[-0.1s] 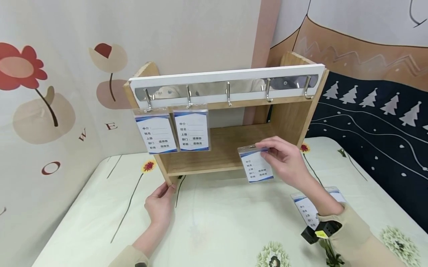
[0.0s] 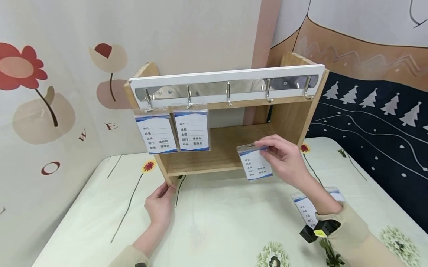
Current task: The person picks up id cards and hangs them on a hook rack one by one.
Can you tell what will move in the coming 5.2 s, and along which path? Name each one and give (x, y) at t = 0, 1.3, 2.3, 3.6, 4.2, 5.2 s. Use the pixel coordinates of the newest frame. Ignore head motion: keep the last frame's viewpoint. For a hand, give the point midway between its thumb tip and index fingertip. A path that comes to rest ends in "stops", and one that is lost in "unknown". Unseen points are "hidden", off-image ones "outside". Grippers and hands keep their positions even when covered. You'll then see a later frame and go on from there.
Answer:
blue and white ID card: (255, 162) (234, 132) (230, 131) (229, 125) stops
right hand: (253, 150) (235, 112) (230, 108) (246, 124) (256, 145) (289, 163)

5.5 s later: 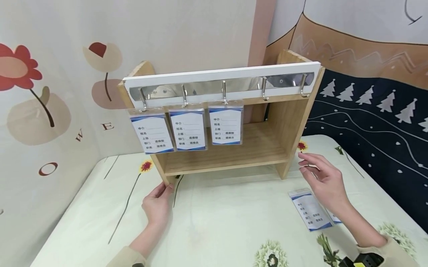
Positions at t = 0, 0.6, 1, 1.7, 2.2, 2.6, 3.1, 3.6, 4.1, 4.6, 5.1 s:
blue and white ID card: (311, 210) (311, 210) (311, 210) (311, 210) (311, 210) (311, 210) (311, 210) (311, 210) (310, 210) (307, 208) (303, 207)
right hand: (295, 163) (306, 170) (311, 177) (310, 189) (304, 193) (299, 193) (297, 194) (298, 195) (299, 192) (298, 188) (296, 187)

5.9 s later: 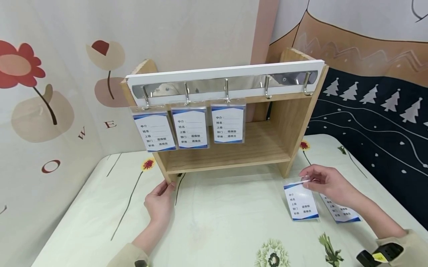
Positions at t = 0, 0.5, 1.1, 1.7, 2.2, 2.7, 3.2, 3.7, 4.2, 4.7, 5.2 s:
blue and white ID card: (300, 199) (299, 190) (297, 186) (297, 182) (296, 180) (291, 169) (285, 164) (278, 153) (263, 144) (262, 131) (265, 126)
right hand: (296, 180) (299, 173) (298, 170) (299, 165) (299, 163) (295, 153) (289, 149) (282, 136) (269, 125) (270, 111) (273, 105)

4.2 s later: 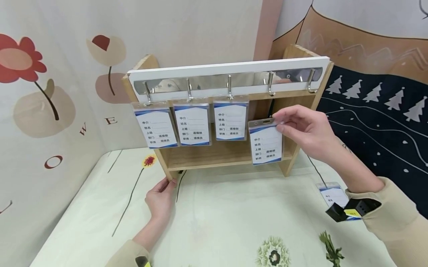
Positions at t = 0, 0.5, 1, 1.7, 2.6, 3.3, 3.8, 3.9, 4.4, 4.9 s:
blue and white ID card: (265, 142) (265, 129) (268, 124) (272, 122) (265, 116) stops
right hand: (272, 123) (273, 108) (277, 102) (278, 96) (273, 98) (287, 116) (309, 139) (312, 142) (320, 157) (328, 163)

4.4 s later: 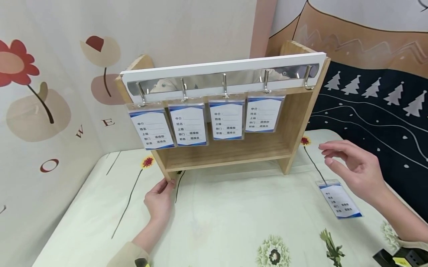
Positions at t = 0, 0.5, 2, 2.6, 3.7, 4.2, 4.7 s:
right hand: (319, 154) (327, 161) (335, 177) (332, 182) (330, 184) stops

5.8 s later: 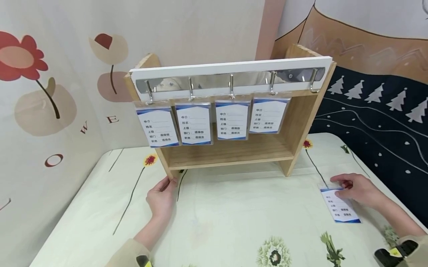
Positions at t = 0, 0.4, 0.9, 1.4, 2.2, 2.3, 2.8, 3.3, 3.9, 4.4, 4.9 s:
blue and white ID card: (340, 204) (340, 204) (339, 198) (333, 190) (329, 183) (328, 183) (327, 180) (325, 177) (324, 163) (319, 146) (314, 125)
right hand: (329, 187) (332, 187) (334, 181) (333, 173) (333, 169) (333, 168) (331, 166) (330, 163) (327, 148) (321, 131) (322, 108)

